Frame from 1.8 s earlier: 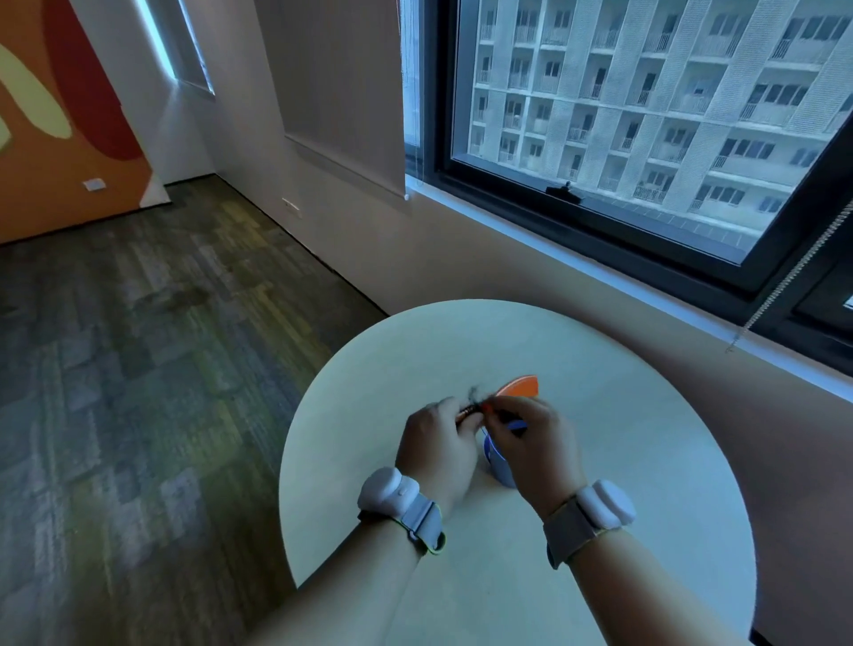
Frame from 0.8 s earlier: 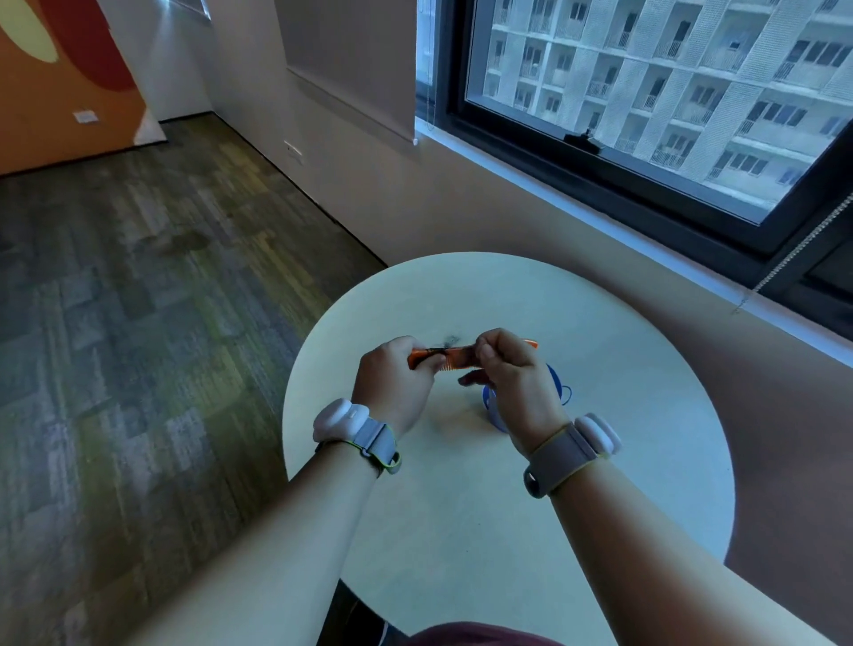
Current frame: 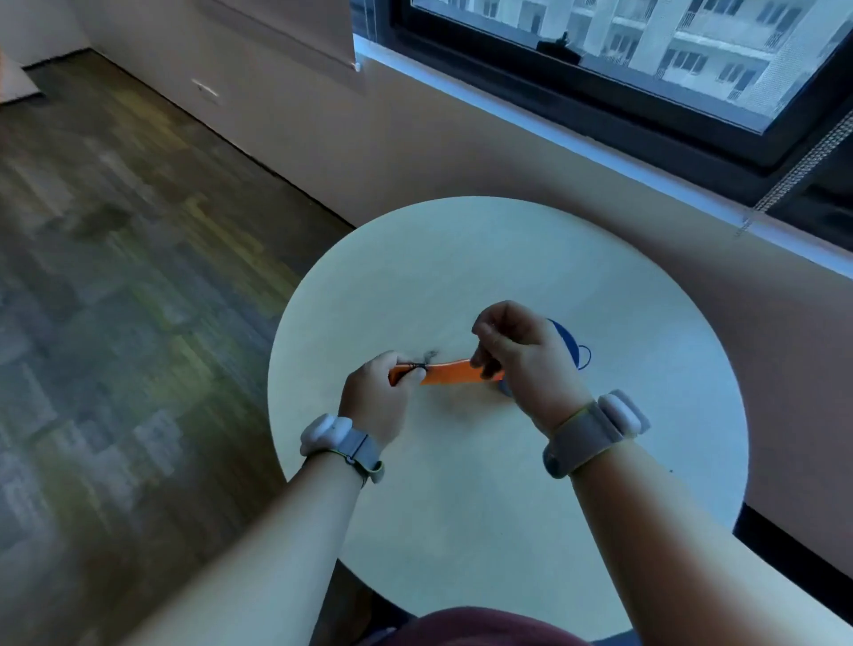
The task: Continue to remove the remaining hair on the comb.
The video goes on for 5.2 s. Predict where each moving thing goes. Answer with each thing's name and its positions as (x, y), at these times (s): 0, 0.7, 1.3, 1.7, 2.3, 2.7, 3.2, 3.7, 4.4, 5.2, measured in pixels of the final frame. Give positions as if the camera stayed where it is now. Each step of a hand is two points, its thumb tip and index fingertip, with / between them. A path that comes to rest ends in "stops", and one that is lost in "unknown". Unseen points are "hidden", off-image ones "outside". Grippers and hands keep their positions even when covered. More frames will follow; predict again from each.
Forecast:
orange plastic comb: (448, 372) (471, 368) (506, 363) (520, 363) (518, 350) (522, 355) (523, 360) (538, 376) (538, 375) (527, 383)
left hand: (417, 368)/(414, 373) (456, 347)/(452, 363) (467, 335)/(467, 346) (483, 347)/(485, 337) (504, 331)/(495, 328) (506, 335)/(508, 339) (508, 341)/(505, 347) (479, 332)/(476, 331) (509, 340)/(508, 347) (478, 344)/(478, 348)
right hand: (481, 328)/(479, 334) (477, 365)/(474, 374) (550, 331)/(550, 338) (523, 325)/(518, 330) (522, 353)/(518, 375) (534, 370)/(529, 379) (534, 372)/(527, 383) (549, 384)/(528, 375) (544, 384)/(535, 390) (546, 388)/(540, 400)

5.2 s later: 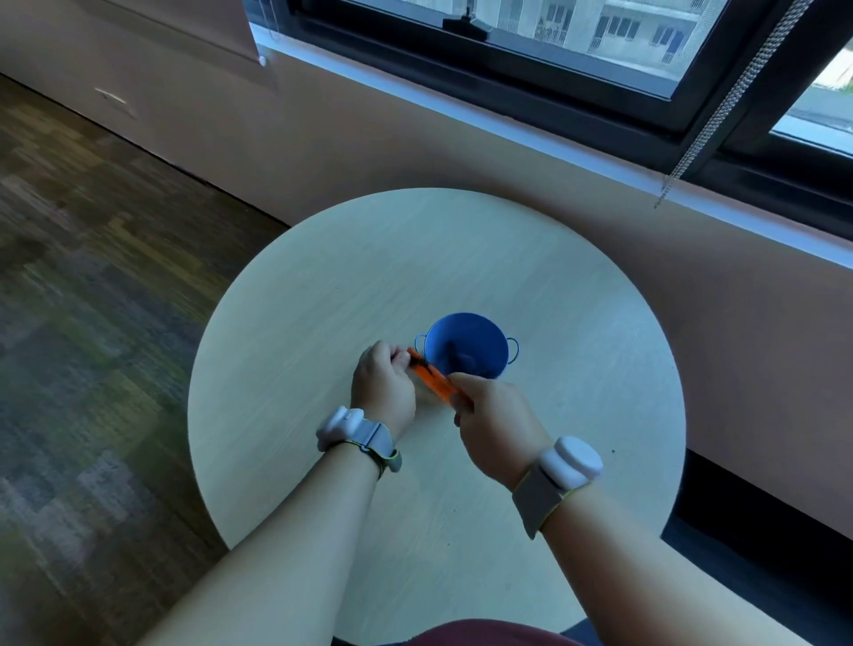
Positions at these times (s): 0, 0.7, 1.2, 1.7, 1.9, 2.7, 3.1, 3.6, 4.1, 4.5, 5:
orange plastic comb: (448, 392) (449, 387) (457, 379) (466, 387) (468, 390) (471, 403) (465, 390) (470, 395) (470, 394) (474, 399) (478, 400)
left hand: (396, 355)/(398, 359) (392, 375)/(403, 375) (391, 331)/(382, 328) (424, 349)/(423, 352) (414, 351)/(419, 360) (445, 359)/(441, 359) (436, 378)/(438, 369) (425, 385)/(422, 390) (426, 383)/(434, 368) (428, 386)/(428, 385) (438, 374)/(432, 345)
right hand: (463, 396)/(458, 410) (458, 396)/(440, 377) (473, 383)/(453, 371) (480, 383)/(462, 379) (481, 384)/(463, 386) (467, 375)/(451, 372) (459, 374)/(448, 375) (432, 403)/(427, 382) (440, 391)/(433, 373) (442, 398)/(447, 369) (450, 383)/(449, 353)

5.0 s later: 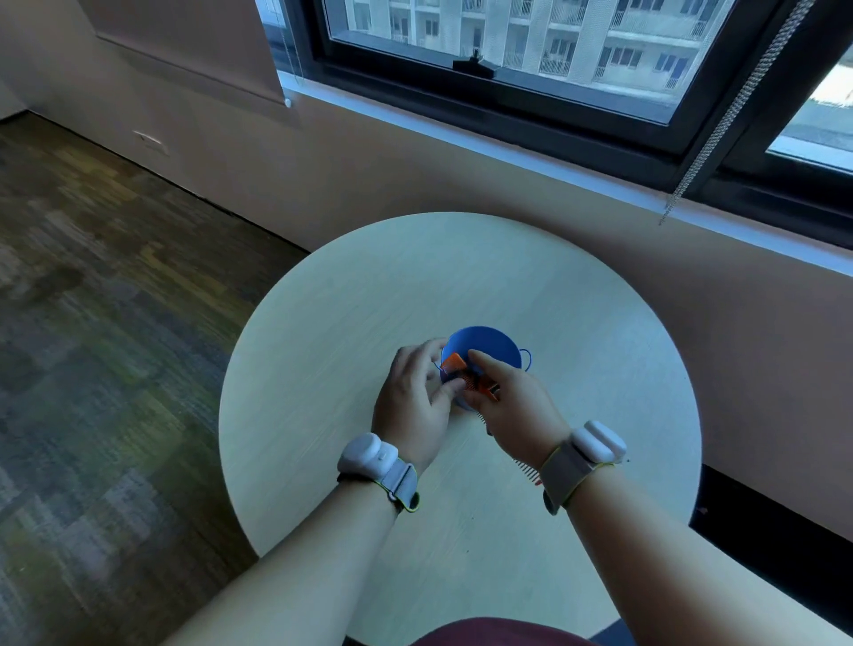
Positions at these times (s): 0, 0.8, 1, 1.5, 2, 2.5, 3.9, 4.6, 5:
orange plastic comb: (493, 404) (498, 409) (498, 400) (489, 384) (488, 380) (485, 382) (456, 367) (448, 344) (456, 328)
left hand: (455, 380)/(448, 353) (476, 378)/(462, 381) (472, 389)/(465, 385) (452, 356)/(456, 343) (465, 351)/(462, 354) (463, 353)/(457, 356) (449, 341)/(438, 337) (419, 278)/(418, 291) (402, 268)/(410, 280)
right hand: (466, 388)/(465, 361) (488, 386)/(482, 366) (483, 380)/(477, 357) (475, 368)/(473, 342) (481, 357)/(484, 335) (484, 370)/(479, 341) (434, 368)/(435, 355) (431, 297)/(427, 280) (449, 276)/(451, 293)

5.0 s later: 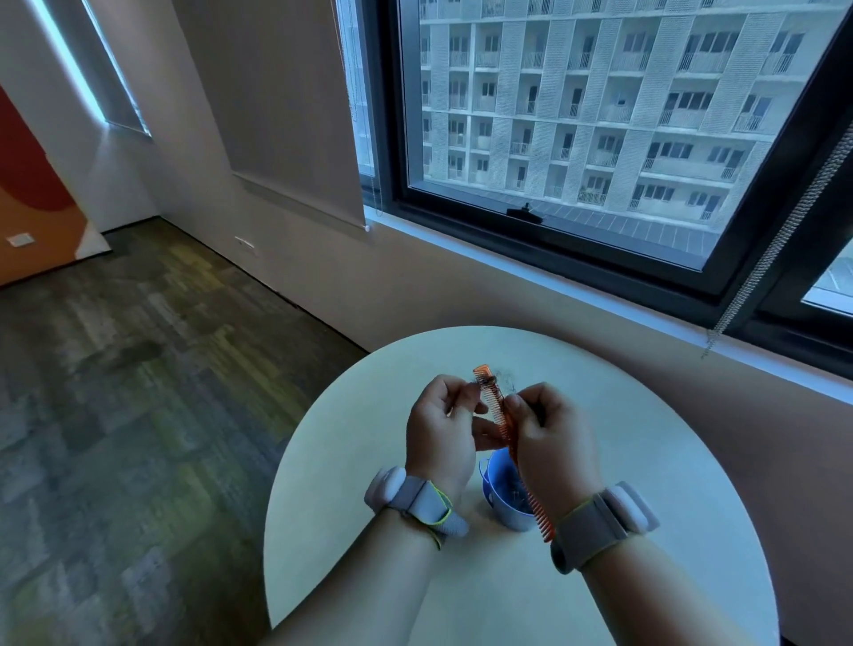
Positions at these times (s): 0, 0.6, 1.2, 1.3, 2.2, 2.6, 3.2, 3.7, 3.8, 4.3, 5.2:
orange plastic comb: (513, 446) (522, 444) (471, 465) (475, 469) (486, 500) (488, 508) (495, 499) (485, 510) (483, 508) (486, 517) (478, 509)
left hand: (469, 388)/(476, 400) (481, 375)/(482, 388) (478, 410)/(484, 419) (483, 422)/(487, 425) (501, 459)/(511, 477) (495, 463)/(508, 485) (511, 455)/(520, 467) (497, 477)/(516, 471) (485, 478)/(518, 473) (487, 487)/(519, 463) (496, 492)/(510, 479)
right hand: (508, 399)/(510, 415) (517, 393)/(514, 406) (495, 419)/(498, 409) (487, 418)/(491, 401) (498, 446)/(497, 427) (509, 444)/(505, 443) (538, 425)/(529, 436) (539, 452)/(531, 425) (534, 462)/(528, 439) (512, 466)/(509, 469) (503, 482)/(495, 481)

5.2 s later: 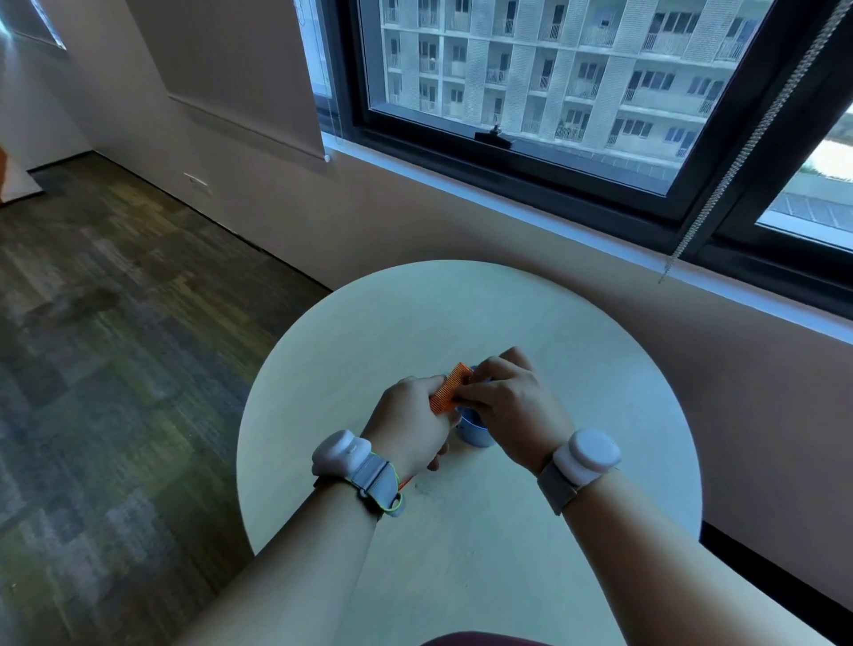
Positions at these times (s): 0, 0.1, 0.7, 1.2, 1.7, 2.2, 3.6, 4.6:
orange plastic comb: (435, 421) (435, 420) (444, 413) (437, 419) (447, 424) (482, 401) (460, 424) (476, 419)
left hand: (452, 405)/(466, 393) (452, 405)/(466, 393) (459, 403)/(466, 412) (449, 373)/(424, 357) (434, 374)/(433, 377) (459, 386)/(470, 385) (422, 356)/(427, 374) (432, 394)/(449, 396)
right hand: (459, 395)/(452, 395) (462, 392)/(456, 398) (474, 394)/(476, 385) (434, 410)/(429, 401) (445, 410)/(427, 389) (469, 398)/(465, 414) (445, 401)/(458, 408) (457, 407)/(457, 432)

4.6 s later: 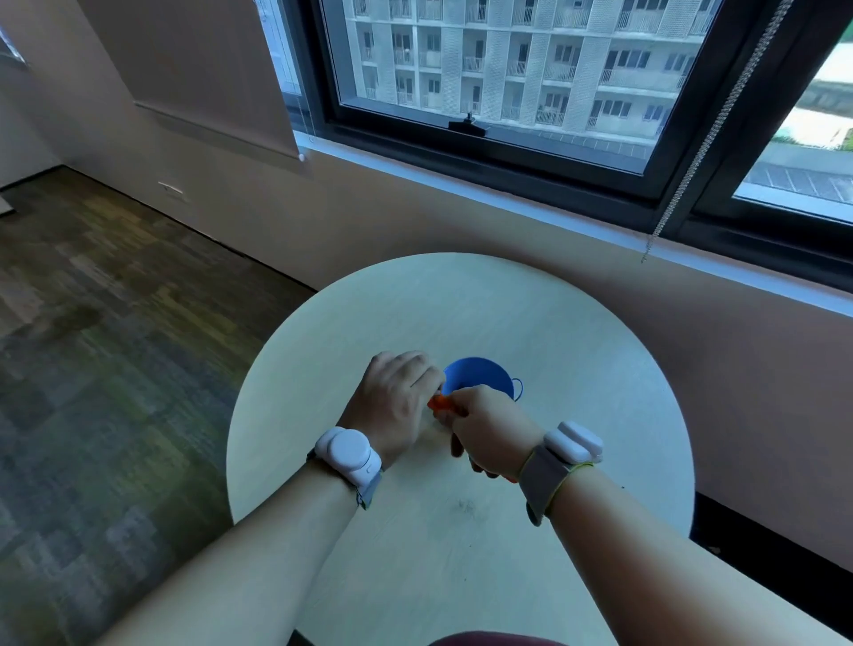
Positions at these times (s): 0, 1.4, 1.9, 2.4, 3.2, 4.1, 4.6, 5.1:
orange plastic comb: (461, 414) (464, 415) (468, 399) (478, 411) (473, 411) (471, 407) (459, 413) (449, 417)
left hand: (415, 392)/(432, 392) (445, 395)/(440, 405) (415, 379)/(421, 397) (447, 359)/(429, 354) (427, 346)/(429, 373) (446, 383)/(441, 386) (413, 370)/(407, 375) (389, 374)/(392, 375)
right hand: (441, 404)/(442, 429) (442, 410)/(453, 413) (459, 388)/(464, 415) (448, 386)/(461, 389) (459, 394)/(448, 385) (465, 402)/(461, 395) (465, 412)/(452, 407) (459, 418)/(441, 408)

